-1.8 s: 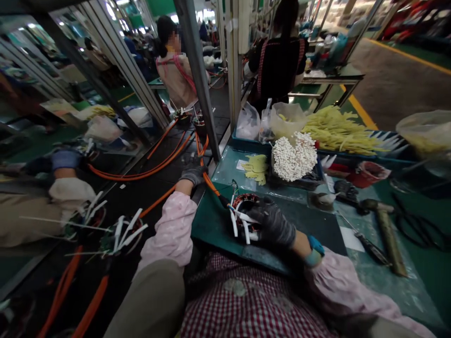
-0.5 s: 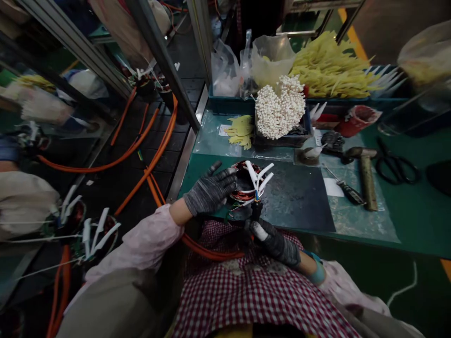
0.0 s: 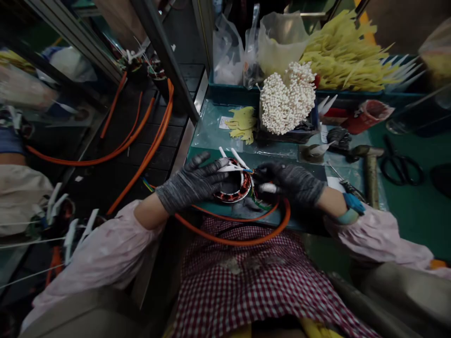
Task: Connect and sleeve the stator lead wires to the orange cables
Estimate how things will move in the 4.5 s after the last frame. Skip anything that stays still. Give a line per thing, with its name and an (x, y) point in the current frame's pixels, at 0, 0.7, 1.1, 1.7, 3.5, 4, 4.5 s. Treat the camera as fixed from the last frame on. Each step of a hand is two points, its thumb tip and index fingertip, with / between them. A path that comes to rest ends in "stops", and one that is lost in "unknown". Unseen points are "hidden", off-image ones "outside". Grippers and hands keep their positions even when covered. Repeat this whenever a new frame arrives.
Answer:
stator with white-sleeved leads and orange cables: (232, 181) (225, 179) (230, 176) (239, 172) (229, 176) (227, 176) (224, 175)
left hand: (214, 186)/(226, 190) (216, 189)/(218, 186) (242, 205)/(246, 191) (255, 176)/(264, 163) (219, 185)/(228, 170) (220, 196)/(234, 191) (212, 174)/(218, 154)
right hand: (252, 187)/(253, 169) (239, 182)/(236, 189) (260, 194)/(263, 184) (266, 200)/(256, 196) (267, 166)/(249, 158) (241, 178)/(233, 171) (219, 188)/(215, 181)

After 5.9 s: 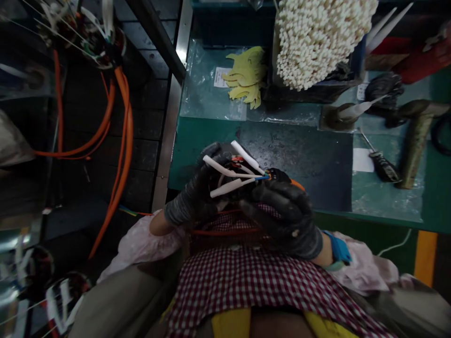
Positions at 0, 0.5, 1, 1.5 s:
stator with white-sleeved leads and orange cables: (236, 177) (247, 178) (251, 177) (263, 172)
left hand: (232, 199)/(228, 156) (239, 203)/(243, 161) (258, 199)/(237, 160) (265, 192)/(265, 152)
right hand: (251, 204)/(238, 202) (250, 185)/(250, 150) (261, 182)/(269, 149) (271, 187)/(260, 174)

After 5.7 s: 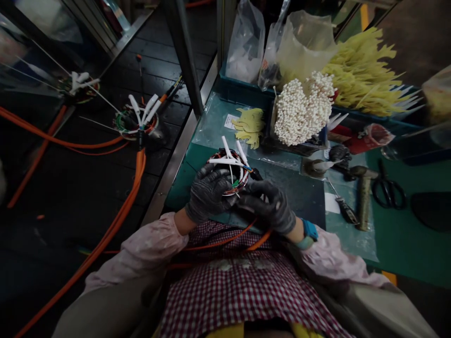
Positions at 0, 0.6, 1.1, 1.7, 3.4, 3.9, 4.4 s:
thin white cable tie: hidden hidden hidden hidden hidden (256, 191) (224, 170)
left hand: (236, 193)/(232, 188) (237, 191)/(237, 187) (237, 191)/(238, 186) (236, 192)/(235, 187) (223, 188)/(217, 187) (225, 191)/(217, 187) (222, 194)/(219, 186)

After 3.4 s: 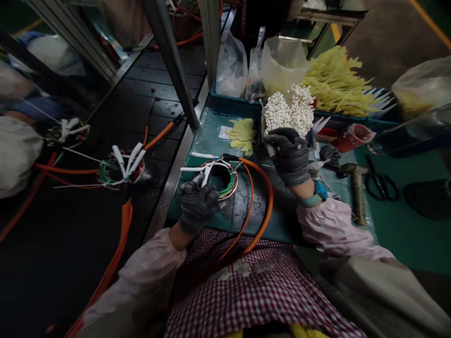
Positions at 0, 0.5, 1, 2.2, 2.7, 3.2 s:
thin white cable tie: hidden (251, 194) (221, 178) (222, 191) (221, 202) (215, 195)
right hand: (262, 140)/(262, 140) (267, 185)/(264, 183) (229, 211)/(224, 202) (225, 212)/(221, 209) (282, 166)/(280, 164) (313, 158)/(317, 163)

